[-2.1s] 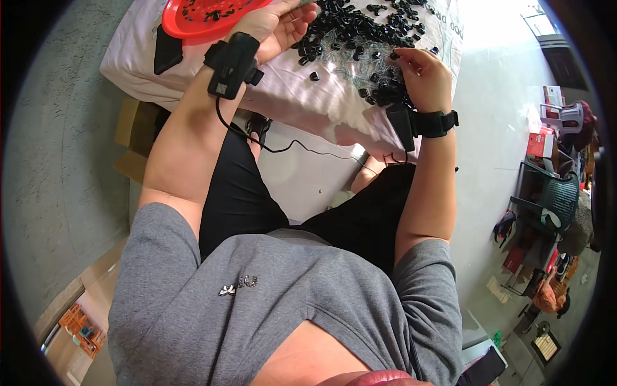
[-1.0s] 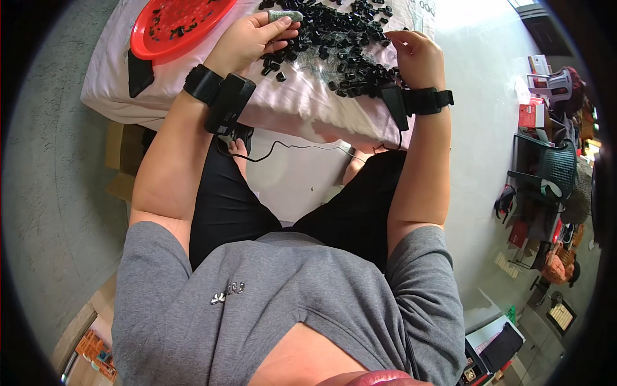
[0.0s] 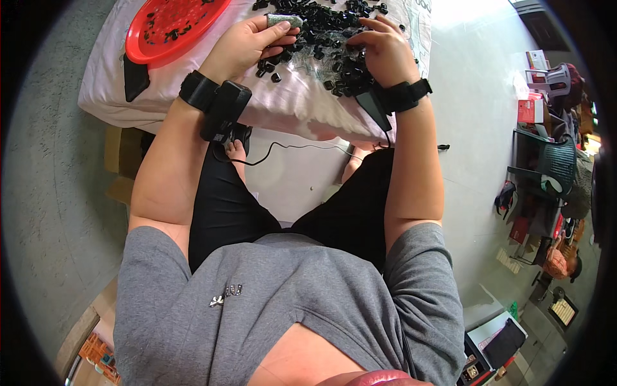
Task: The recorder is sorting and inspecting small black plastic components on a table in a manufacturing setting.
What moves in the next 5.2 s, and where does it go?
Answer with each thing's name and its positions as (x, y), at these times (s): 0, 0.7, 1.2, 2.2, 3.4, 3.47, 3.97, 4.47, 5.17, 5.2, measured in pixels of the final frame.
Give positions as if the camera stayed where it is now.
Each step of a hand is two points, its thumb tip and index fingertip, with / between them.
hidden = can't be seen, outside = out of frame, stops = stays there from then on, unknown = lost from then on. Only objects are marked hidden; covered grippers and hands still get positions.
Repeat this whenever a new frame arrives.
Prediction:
left hand: (286, 25)/(295, 27) (285, 24)/(294, 26) (311, 34)/(318, 33) (303, 30)/(310, 33) (306, 30)/(314, 31) (305, 28)/(312, 29) (302, 24)/(309, 27) (301, 25)/(308, 26) (307, 29)/(314, 29) (307, 28)/(314, 29)
right hand: (372, 39)/(353, 33) (366, 32)/(362, 25) (320, 43)/(316, 31) (334, 42)/(331, 36) (332, 41)/(332, 18) (344, 39)/(344, 16) (340, 56)/(335, 49) (342, 53)/(337, 41) (339, 45)/(334, 29) (337, 45)/(332, 30)

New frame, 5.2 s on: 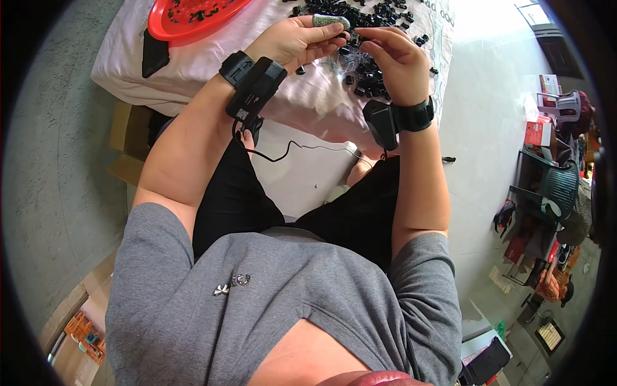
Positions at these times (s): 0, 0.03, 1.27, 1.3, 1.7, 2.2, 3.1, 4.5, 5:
left hand: (337, 27)/(343, 28) (337, 26)/(343, 28) (340, 25)/(350, 41) (342, 24)/(352, 44) (342, 25)/(359, 49) (345, 37)/(356, 51) outside (329, 24)/(334, 29) (324, 21)/(330, 25)
right hand: (366, 46)/(363, 30) (364, 47)/(361, 31) (357, 44)/(357, 35) (359, 43)/(358, 34) (355, 41)/(350, 33) (340, 43)/(338, 34) (364, 48)/(361, 40) (385, 53)/(376, 41) (375, 58)/(373, 53)

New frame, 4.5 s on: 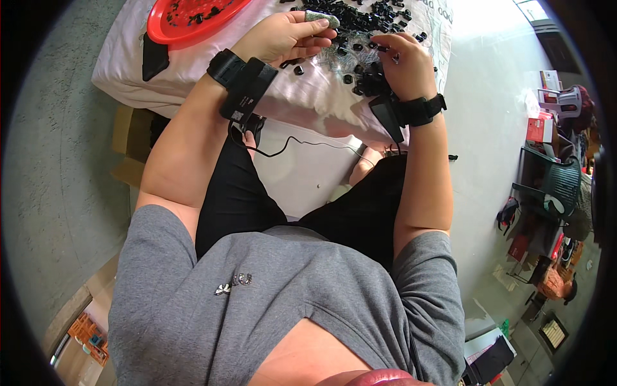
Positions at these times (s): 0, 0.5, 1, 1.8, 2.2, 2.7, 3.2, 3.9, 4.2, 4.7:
left hand: (327, 24)/(332, 29) (322, 21)/(328, 25) (336, 12)/(341, 17) (346, 14)/(352, 16) (328, 11)/(336, 12) (337, 26)/(344, 21) (350, 41)/(357, 35) (351, 41)/(359, 35) (352, 42)/(361, 37) (356, 44)/(364, 39)
right hand: (384, 51)/(374, 40) (373, 57)/(372, 52) (379, 24)/(378, 17) (378, 60)/(376, 55) (342, 73)/(341, 71) (370, 58)/(370, 52) (384, 54)/(381, 48) (375, 45)/(372, 40) stops

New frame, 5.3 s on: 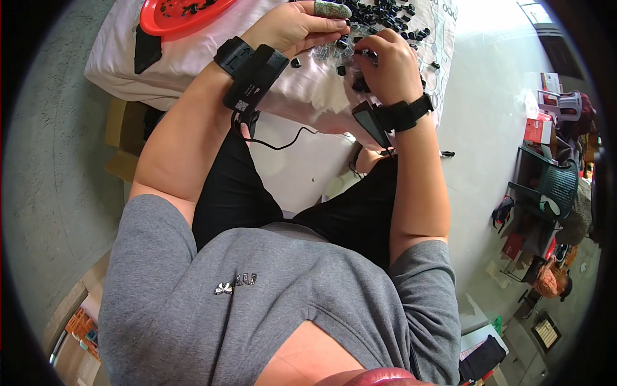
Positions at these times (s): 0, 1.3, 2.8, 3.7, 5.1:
small black plastic component: (348, 25) (360, 31) hidden hidden hidden
left hand: (335, 23)/(341, 16) (348, 32)/(351, 27) (349, 36)/(352, 42) (335, 11)/(343, 21) outside
right hand: (359, 55)/(360, 46) (370, 37)/(367, 30) (348, 33)/(347, 28) (371, 29)/(367, 22) (415, 50)/(401, 46)

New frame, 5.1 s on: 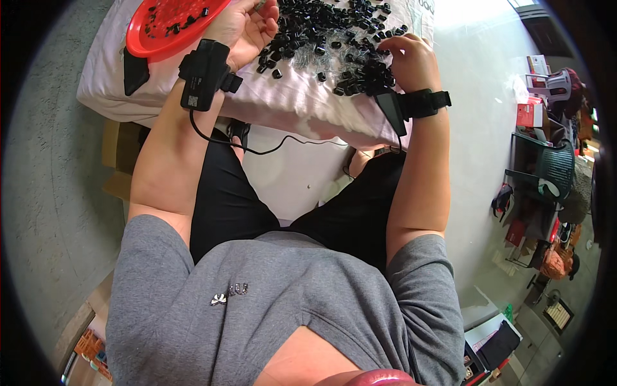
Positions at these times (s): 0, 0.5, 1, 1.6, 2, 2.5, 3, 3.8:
small black plastic component: hidden hidden hidden hidden (338, 23) (327, 20) (325, 21) (323, 23)
left hand: outside outside (266, 1)/(274, 5) (298, 8)/(304, 12) (320, 22)/(327, 25) (314, 18)/(320, 19) (303, 9)/(312, 10) (310, 19)/(320, 20)
right hand: (395, 48)/(380, 45) (391, 52)/(378, 50) (391, 45)/(376, 40) (363, 29)/(359, 23) (348, 25)/(347, 19) (344, 42)/(336, 34) (341, 70)/(340, 68) (349, 49)/(343, 41)

